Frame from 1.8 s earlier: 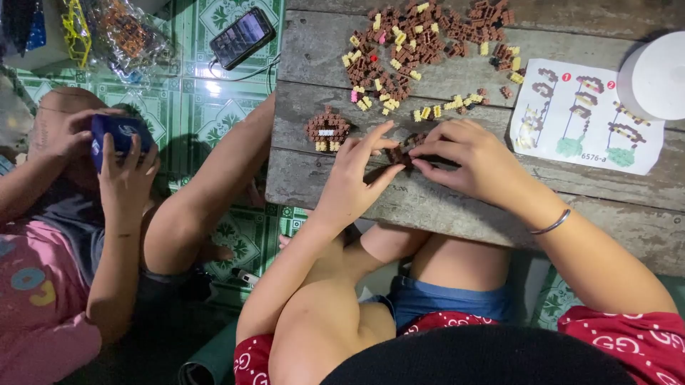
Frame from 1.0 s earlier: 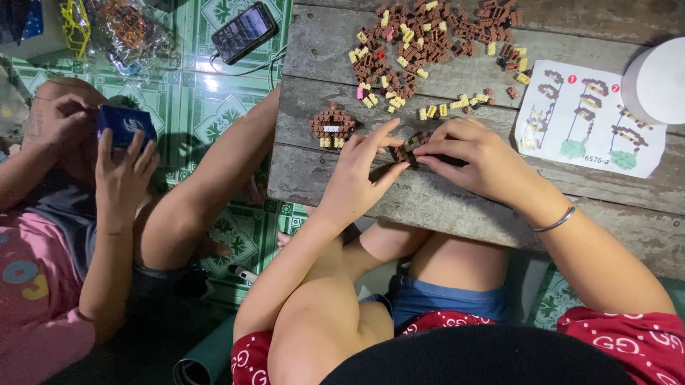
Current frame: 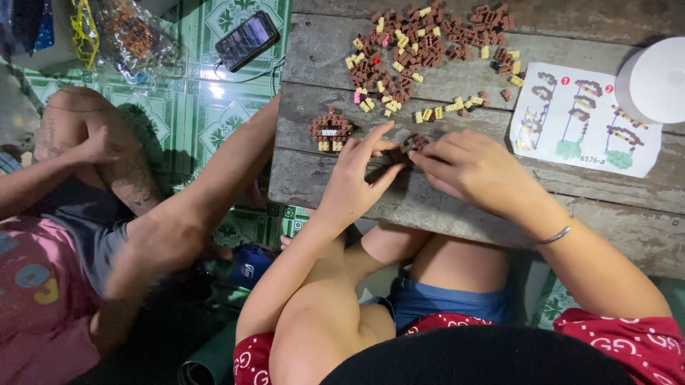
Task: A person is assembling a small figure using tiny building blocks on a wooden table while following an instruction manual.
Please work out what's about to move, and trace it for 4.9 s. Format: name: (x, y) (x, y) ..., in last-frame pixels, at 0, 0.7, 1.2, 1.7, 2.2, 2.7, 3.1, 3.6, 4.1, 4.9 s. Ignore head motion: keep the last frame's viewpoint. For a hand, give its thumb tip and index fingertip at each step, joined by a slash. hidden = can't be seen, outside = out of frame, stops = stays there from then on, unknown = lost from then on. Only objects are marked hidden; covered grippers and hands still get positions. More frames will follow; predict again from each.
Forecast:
brown block figure base with yellow legs: (330, 130) (330, 130) (330, 130) (330, 130) (323, 127) (358, 140) (383, 157) (398, 162) stops
left hand: (398, 167)/(392, 125) (397, 166)/(391, 125) (406, 172)/(392, 125) (372, 175)/(372, 147) (334, 147)/(306, 113) (358, 159)/(349, 126) (382, 174)/(374, 140) (388, 176)/(379, 142) (377, 157)/(374, 152) (376, 154)/(376, 151)
right hand: (427, 168)/(420, 163) (420, 171)/(421, 160) (415, 173)/(424, 140) (413, 174)/(412, 142) (408, 163)/(414, 138) (404, 170)/(405, 147) (411, 162)/(412, 137) (417, 158)/(422, 134) (412, 160)/(414, 140) (407, 161)/(412, 140)

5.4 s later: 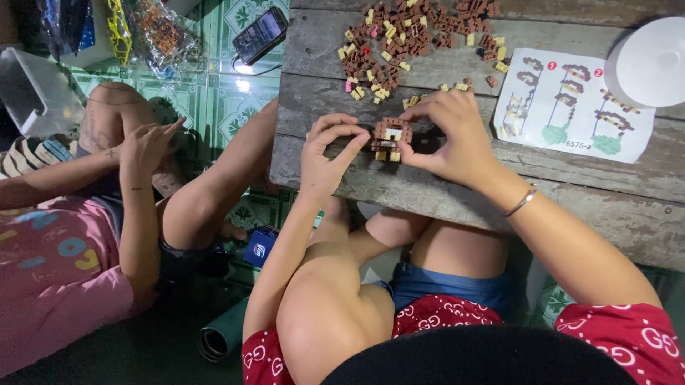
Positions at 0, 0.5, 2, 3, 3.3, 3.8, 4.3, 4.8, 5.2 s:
brown block section with white patch: (392, 132) (389, 140) (389, 133) (389, 141) (391, 145) (390, 143) (387, 148) (387, 155) (386, 155)
left hand: (365, 135)/(366, 132) (345, 128)/(347, 126) (378, 147)/(381, 135) (384, 158)/(379, 131) (383, 162)/(381, 135) (378, 162)/(374, 126) (385, 171)/(379, 136) (380, 170)/(377, 142) (376, 172)/(374, 146)
right hand: (401, 141)/(406, 117) (399, 150)/(403, 129) (397, 143)/(397, 129) (400, 153)/(397, 133) (398, 161)/(396, 128) (398, 159)/(394, 130) (396, 163)/(394, 132) (395, 169)/(393, 143) (392, 173)/(388, 144)

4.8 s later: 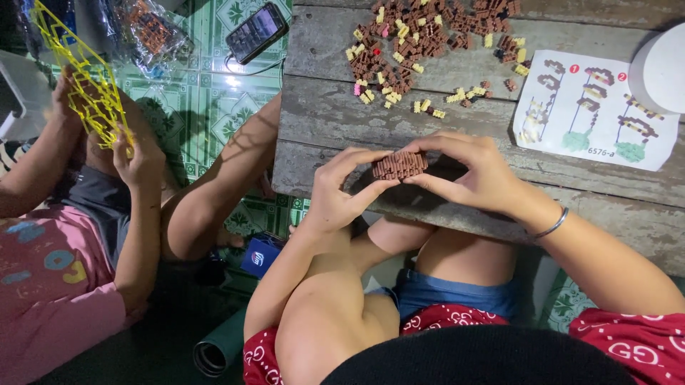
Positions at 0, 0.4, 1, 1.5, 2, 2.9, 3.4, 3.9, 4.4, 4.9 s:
brown block figure base with yellow legs: (399, 168) (400, 169) (399, 170) (390, 168) (394, 165) (400, 179) (403, 183) (403, 186) (401, 185) (406, 193)
brown block section with white patch: (399, 164) (400, 165) (399, 166) (391, 163) (394, 160) (399, 168) (402, 171) (401, 176) (399, 173) (398, 184)
left hand: (392, 179)/(389, 150) (388, 181)/(386, 154) (391, 182)/(388, 156) (380, 180)/(374, 153) (384, 183)/(376, 152) (386, 182)/(387, 161) (387, 183)/(390, 166) (387, 189)/(390, 169) (386, 193)/(382, 171) (406, 206)/(401, 184)
right hand: (407, 178)/(407, 151) (405, 183)/(402, 153) (405, 181)/(402, 153) (406, 183)/(401, 149) (409, 180)/(401, 147) (414, 175)/(403, 159) (416, 183)/(398, 163) (419, 187)/(399, 169) (415, 188)/(409, 166) (398, 192)/(399, 166)

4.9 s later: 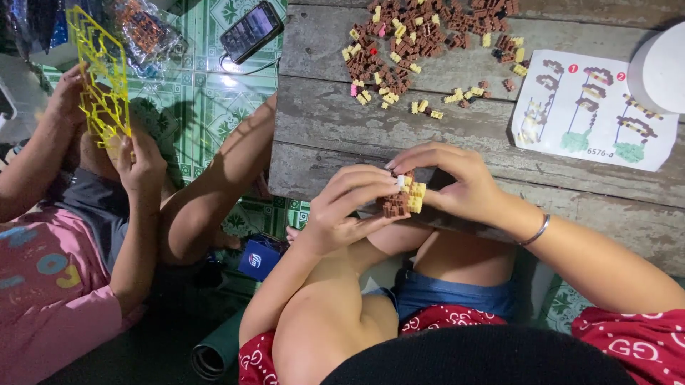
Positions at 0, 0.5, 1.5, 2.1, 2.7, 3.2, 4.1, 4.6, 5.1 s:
brown block figure base with yellow legs: (402, 197) (355, 139) (333, 122) stops
brown block section with white patch: (394, 188) (351, 131) (331, 117) stops
yellow brick strip: (418, 106) (418, 106) (418, 106) (415, 123) (412, 138) (407, 143) (413, 141) stops
small yellow brick: (437, 113) (437, 113) (437, 113) (438, 114) (425, 129) (415, 140) hidden hidden hidden
left hand: (402, 211)/(397, 188) (338, 155)/(343, 140) (352, 147)/(322, 115) (410, 110)/(411, 101) (404, 141)/(402, 139) (403, 146)/(403, 143) (401, 146)/(400, 147) (398, 145)/(399, 139) (402, 146)/(407, 139)
right hand: (394, 196)/(395, 169) (491, 95)/(472, 61) (448, 109)/(446, 82) (440, 112)/(439, 104) (436, 126)/(436, 121) (423, 140)/(427, 134) (418, 141)/(426, 139) (475, 108)/(464, 113) (446, 102)/(448, 95)

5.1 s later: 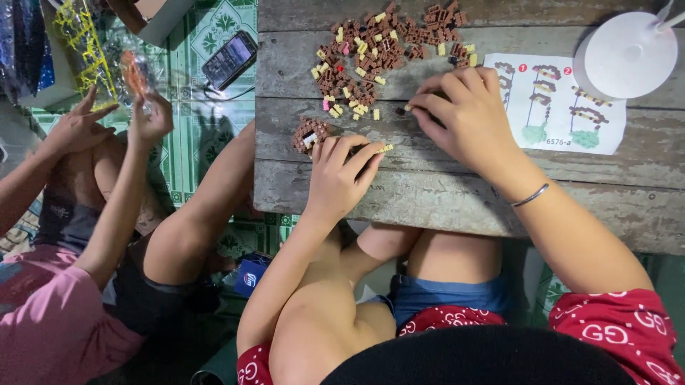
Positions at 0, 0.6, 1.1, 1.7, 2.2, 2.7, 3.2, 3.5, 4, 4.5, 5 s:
yellow brick strip: (385, 149) (384, 148) (383, 147) (385, 147) (392, 149) (401, 168) (385, 146) stops
small yellow brick: (408, 107) (397, 141) (391, 144) (390, 146) (399, 148) (395, 146) stops
left hand: (378, 153)/(381, 145) (377, 153)/(380, 147) (379, 153)/(377, 148) (377, 153)/(377, 149) (381, 155)/(380, 148) (387, 171)/(390, 169) (375, 152)/(374, 151) stops
right hand: (413, 108)/(415, 101) (404, 144)/(404, 130) (396, 143)/(400, 135) (398, 143)/(401, 137) (413, 123)/(412, 113) (371, 131)/(356, 114) (404, 135)/(406, 127) (405, 134)/(407, 126) (399, 141)/(404, 135) (400, 142)/(405, 136) (398, 142)/(402, 141)

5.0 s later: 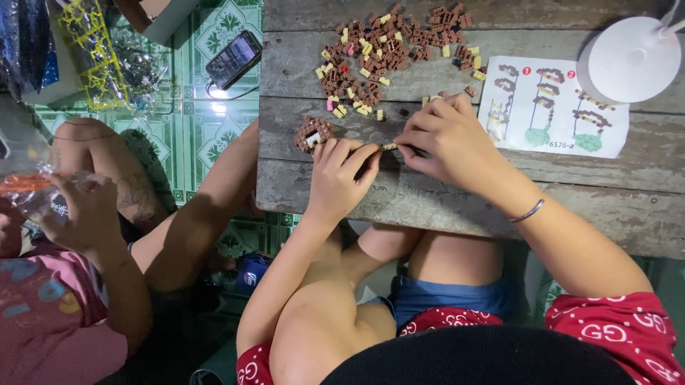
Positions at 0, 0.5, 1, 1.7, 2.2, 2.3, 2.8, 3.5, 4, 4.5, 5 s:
pile of brown and yellow bricks: (362, 63) (362, 63) (362, 63) (362, 63) (364, 78) (362, 82) (367, 85) (372, 80) stops
left hand: (376, 152)/(377, 151) (376, 152)/(376, 148) (381, 159)/(390, 144) (387, 162)/(391, 153) (385, 161)/(391, 152) (387, 162)/(390, 152) (388, 162)/(387, 149) (387, 162)/(383, 149) (388, 158)/(383, 145) stops
right hand: (402, 144)/(405, 142) (412, 142)/(415, 124) (449, 103)/(443, 84) (390, 107)/(381, 55) (360, 111)/(351, 59) (370, 119)/(355, 63) (391, 109)/(383, 95) (389, 127)/(380, 116) (406, 150)/(403, 137) (399, 157)/(389, 148) (398, 158)/(388, 149)

